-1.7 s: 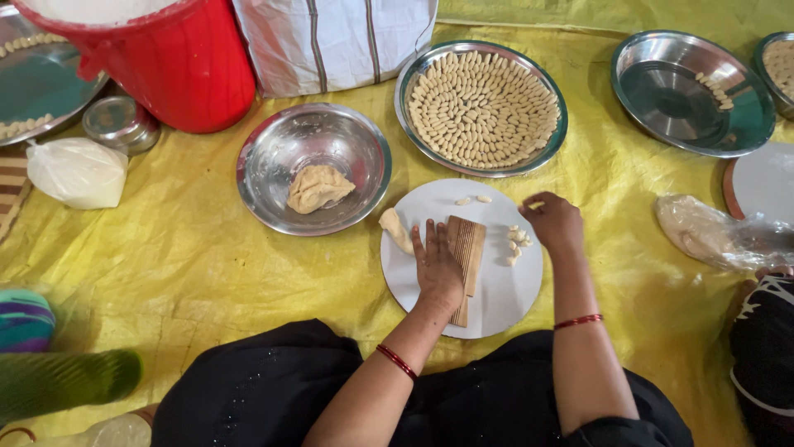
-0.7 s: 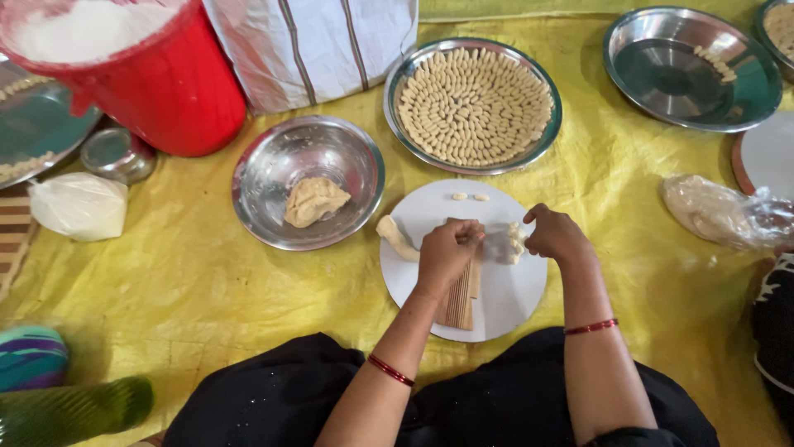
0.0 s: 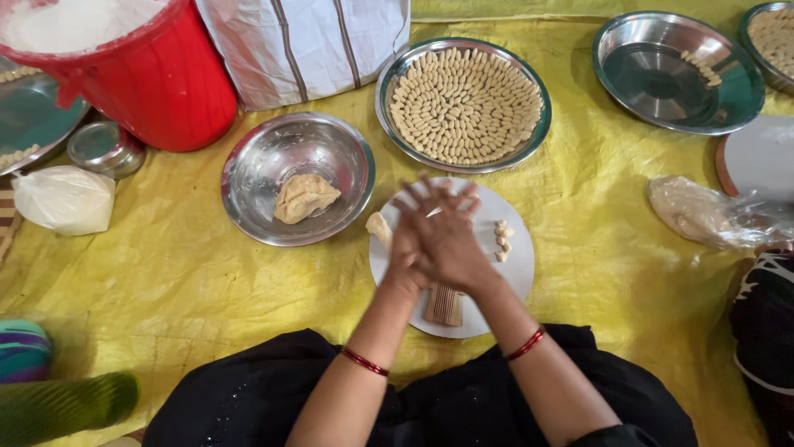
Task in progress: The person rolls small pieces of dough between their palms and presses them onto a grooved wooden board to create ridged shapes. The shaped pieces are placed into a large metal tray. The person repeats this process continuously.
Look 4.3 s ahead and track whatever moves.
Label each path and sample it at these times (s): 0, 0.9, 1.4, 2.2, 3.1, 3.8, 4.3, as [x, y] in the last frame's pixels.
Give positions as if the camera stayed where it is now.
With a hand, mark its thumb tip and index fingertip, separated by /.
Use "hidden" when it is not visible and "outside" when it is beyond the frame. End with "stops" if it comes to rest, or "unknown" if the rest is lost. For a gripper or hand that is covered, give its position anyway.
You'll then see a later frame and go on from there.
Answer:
small dough piece: hidden hidden [429, 265] [444, 226] [433, 251] [430, 236] hidden
left hand: [414, 200]/[455, 183] [416, 217]/[484, 214] [396, 196]/[476, 193] [439, 210]/[450, 223] [440, 235]/[438, 250] [434, 225]/[430, 243] [402, 204]/[409, 214]
right hand: [400, 256]/[392, 199] [381, 281]/[385, 202] [468, 215]/[433, 178] [447, 227]/[447, 216] [446, 242]/[441, 234] [436, 237]/[439, 229] [433, 234]/[436, 231]

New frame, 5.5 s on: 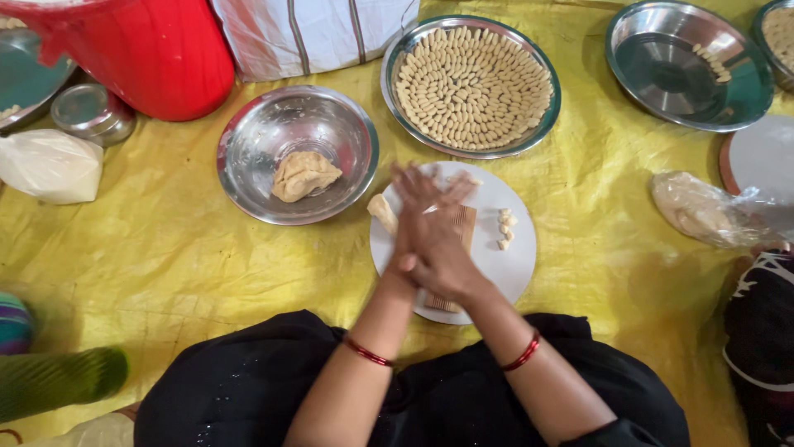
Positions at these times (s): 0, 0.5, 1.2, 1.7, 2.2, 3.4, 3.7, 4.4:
small dough piece: hidden hidden hidden [410, 233] [462, 218] [466, 199] [467, 192] [467, 192]
left hand: [390, 183]/[417, 166] [405, 180]/[445, 154] [410, 193]/[453, 224] [360, 170]/[436, 152] [451, 258]/[428, 226] [444, 259]/[433, 223] [441, 263]/[433, 225] [441, 255]/[430, 223]
right hand: [399, 244]/[406, 178] [384, 252]/[401, 166] [369, 289]/[365, 201] [417, 244]/[413, 220] [454, 224]/[464, 213] [463, 204]/[478, 191] [502, 186]/[509, 180] [512, 205]/[509, 195]

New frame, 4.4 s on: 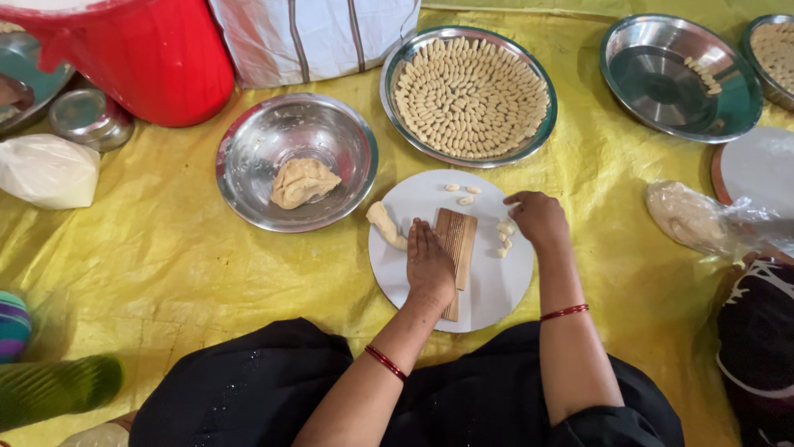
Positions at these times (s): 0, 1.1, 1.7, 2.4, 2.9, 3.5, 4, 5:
small dough piece: hidden [506, 228] hidden hidden hidden [426, 250] [450, 218] [459, 226]
left hand: [440, 260]/[429, 228] [431, 204]/[439, 189] [422, 202]/[466, 185] [425, 213]/[452, 185] [428, 209]/[475, 215] [390, 183]/[457, 175] [417, 183]/[430, 182] [432, 266]/[433, 219]
right hand: [511, 212]/[507, 202] [507, 230]/[511, 220] [408, 236]/[408, 174] [374, 282]/[368, 207] [390, 271]/[386, 196] [441, 202]/[430, 196] [445, 227]/[451, 212] [460, 222]/[474, 208]

